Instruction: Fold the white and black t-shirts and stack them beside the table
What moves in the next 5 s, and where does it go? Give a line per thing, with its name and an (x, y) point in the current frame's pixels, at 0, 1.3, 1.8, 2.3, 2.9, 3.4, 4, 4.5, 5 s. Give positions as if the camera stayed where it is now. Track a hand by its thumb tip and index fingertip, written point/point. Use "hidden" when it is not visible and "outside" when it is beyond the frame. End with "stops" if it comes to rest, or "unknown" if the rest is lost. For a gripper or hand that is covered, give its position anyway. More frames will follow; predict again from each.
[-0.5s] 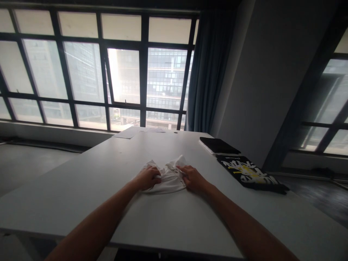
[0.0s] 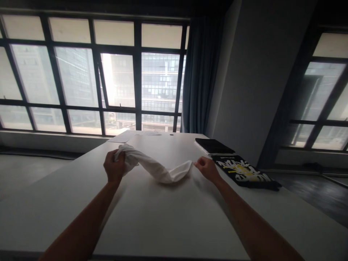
white t-shirt: (153, 168) (83, 167) (88, 171) stops
black t-shirt with yellow print: (242, 171) (250, 168) (177, 175) (180, 175) (174, 173) (168, 186) (168, 162) (168, 178) (169, 187)
left hand: (125, 153)/(123, 151) (120, 156)/(117, 155) unknown
right hand: (193, 163)/(197, 167) (243, 161)/(241, 161) (182, 164)/(180, 172) (187, 160)/(184, 168) (182, 164)/(185, 165) (182, 166)/(182, 166) (192, 157)/(193, 156) (183, 179)/(177, 167) (185, 190)/(180, 179)

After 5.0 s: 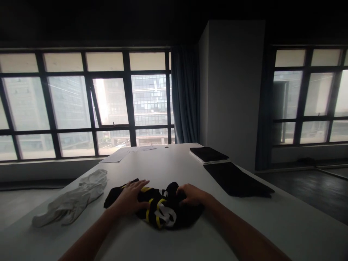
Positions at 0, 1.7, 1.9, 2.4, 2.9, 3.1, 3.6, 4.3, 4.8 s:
black t-shirt with yellow print: (159, 206) (103, 182) (82, 197) stops
plain black t-shirt: (237, 181) (190, 189) (188, 191) (179, 192) (171, 191) (171, 194) (162, 193) (164, 198) (159, 208)
left hand: (148, 201)/(149, 181) (133, 170)/(127, 168) (161, 184)/(158, 178) (168, 192)/(167, 196) (128, 169)/(128, 171) (147, 186)/(146, 180) (123, 177)/(122, 175) (143, 201)/(146, 187) (162, 204)/(169, 197)
right hand: (181, 207)/(175, 195) (196, 187)/(197, 178) (193, 190)/(192, 181) (181, 201)/(174, 186) (193, 188)/(191, 189) (193, 187)/(191, 185) (198, 187)/(192, 185) (190, 198)/(187, 188) (194, 175)/(192, 170)

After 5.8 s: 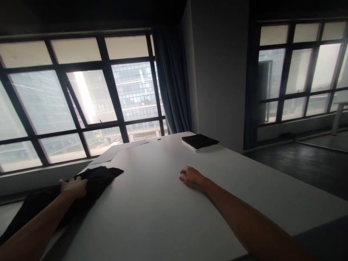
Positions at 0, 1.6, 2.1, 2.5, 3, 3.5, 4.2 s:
plain black t-shirt: (200, 141) (166, 190) (161, 183) (158, 186) (150, 150) (155, 184) (103, 149)
right hand: (180, 178)/(180, 174) (170, 183)/(169, 175) (173, 160)/(173, 164) (185, 171)/(187, 163) (192, 151)/(188, 145) (189, 165)/(191, 165) (157, 134)/(159, 130)

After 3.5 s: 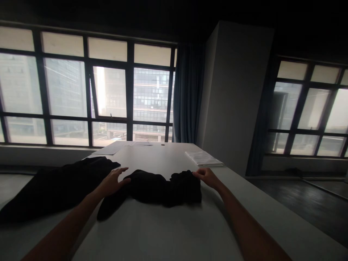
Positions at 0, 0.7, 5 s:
plain black t-shirt: (155, 188) (115, 140) (49, 187)
white t-shirt: (203, 158) (203, 158) (139, 172)
left hand: (130, 179)/(129, 173) (76, 140)/(77, 136) (112, 154)/(109, 152)
right hand: (193, 177)/(194, 178) (167, 139)/(169, 135) (174, 160)/(176, 159)

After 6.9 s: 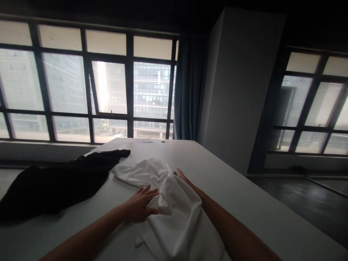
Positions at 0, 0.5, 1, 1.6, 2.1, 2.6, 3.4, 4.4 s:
white t-shirt: (169, 203) (192, 197) (186, 188) (175, 160) (171, 189) (166, 211) (154, 196) (164, 176)
left hand: (159, 214)/(161, 194) (157, 223)/(164, 204) (166, 227)/(168, 216) (100, 149)/(103, 161) (124, 187)/(127, 180) unknown
right hand: (172, 177)/(173, 170) (202, 168)/(199, 166) (200, 158)/(197, 146) (190, 136)/(193, 128) (192, 187)/(195, 178) (209, 187)/(207, 178) (184, 168)/(187, 161) (188, 168)/(187, 165)

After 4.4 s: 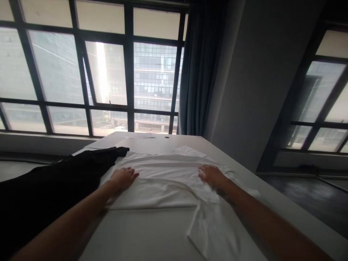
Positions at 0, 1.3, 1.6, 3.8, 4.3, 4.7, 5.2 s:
white t-shirt: (171, 185) (185, 206) (181, 199) (174, 208) (172, 208) (170, 207) (169, 203)
left hand: (138, 173)/(135, 174) (93, 212)/(93, 209) (94, 194)/(94, 191) (98, 236)/(102, 218) (97, 220)/(94, 217) (71, 258)/(99, 203) unknown
right hand: (201, 174)/(199, 170) (267, 222)/(257, 203) (274, 231)/(246, 200) (250, 195)/(248, 185) (239, 205)/(239, 193) (239, 207)/(241, 194) (250, 220)/(245, 195)

